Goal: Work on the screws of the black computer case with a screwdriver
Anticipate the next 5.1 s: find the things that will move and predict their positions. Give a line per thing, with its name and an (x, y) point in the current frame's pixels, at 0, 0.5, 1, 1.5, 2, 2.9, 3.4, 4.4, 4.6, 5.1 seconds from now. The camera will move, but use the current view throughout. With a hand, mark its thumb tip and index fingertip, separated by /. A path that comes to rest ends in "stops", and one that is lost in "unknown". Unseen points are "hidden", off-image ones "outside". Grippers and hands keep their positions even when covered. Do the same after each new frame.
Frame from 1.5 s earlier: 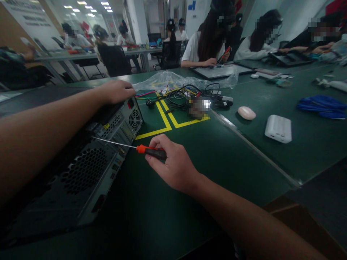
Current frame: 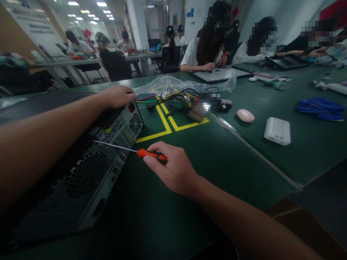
right hand: (142, 157)/(145, 157) (144, 163)/(147, 154) (144, 163)/(147, 157) (144, 161)/(147, 156) (145, 158)/(147, 155) (144, 156)/(148, 152) (147, 161)/(149, 155) (144, 162)/(148, 156) (143, 160)/(147, 157) (143, 167)/(147, 155)

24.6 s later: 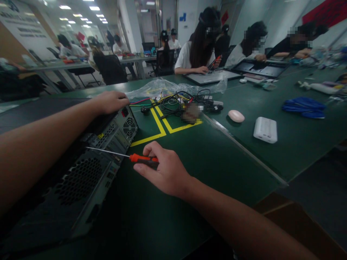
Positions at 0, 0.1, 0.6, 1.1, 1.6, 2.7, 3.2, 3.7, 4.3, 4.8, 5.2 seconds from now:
right hand: (133, 166)/(142, 159) (137, 167)/(143, 158) (139, 165)/(144, 160) (139, 165)/(144, 159) (139, 165)/(145, 160) (139, 167)/(141, 158) (140, 166)/(143, 160) (139, 165)/(142, 160) stops

